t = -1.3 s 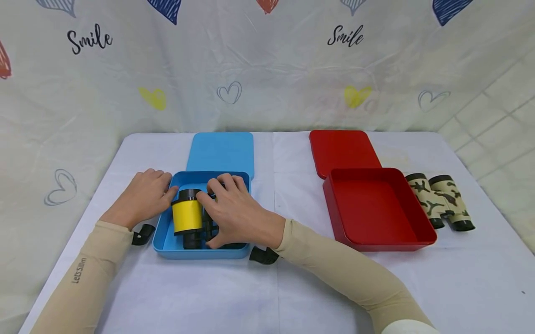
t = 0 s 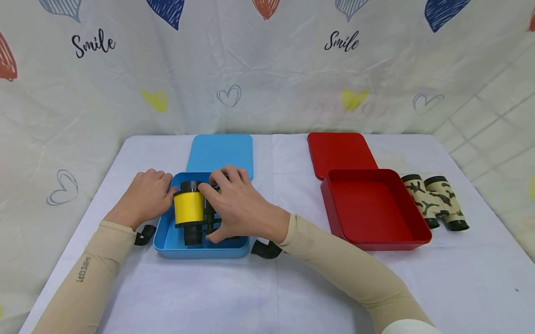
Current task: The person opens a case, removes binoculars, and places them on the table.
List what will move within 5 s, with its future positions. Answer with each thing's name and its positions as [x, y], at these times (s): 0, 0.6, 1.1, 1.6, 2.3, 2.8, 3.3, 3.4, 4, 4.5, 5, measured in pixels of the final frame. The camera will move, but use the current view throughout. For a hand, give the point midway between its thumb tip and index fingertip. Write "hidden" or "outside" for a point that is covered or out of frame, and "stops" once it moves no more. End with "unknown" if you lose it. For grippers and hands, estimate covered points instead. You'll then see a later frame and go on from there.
yellow and black binoculars: [211, 212] [216, 210] [221, 210] [225, 210] [234, 210] [244, 210] [256, 205] [258, 205] [270, 201] [280, 200] [290, 199]
right hand: [210, 216] [215, 215] [220, 215] [224, 215] [233, 215] [243, 214] [255, 211] [258, 211] [271, 207] [281, 205] [291, 204]

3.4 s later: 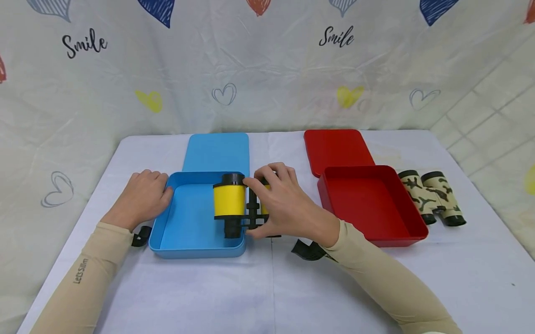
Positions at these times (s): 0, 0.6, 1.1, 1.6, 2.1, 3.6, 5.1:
yellow and black binoculars: [252, 204] [265, 200] [275, 198] [285, 197] [287, 200] [284, 211] hidden
right hand: [252, 210] [265, 206] [276, 203] [286, 203] [288, 205] [285, 215] unknown

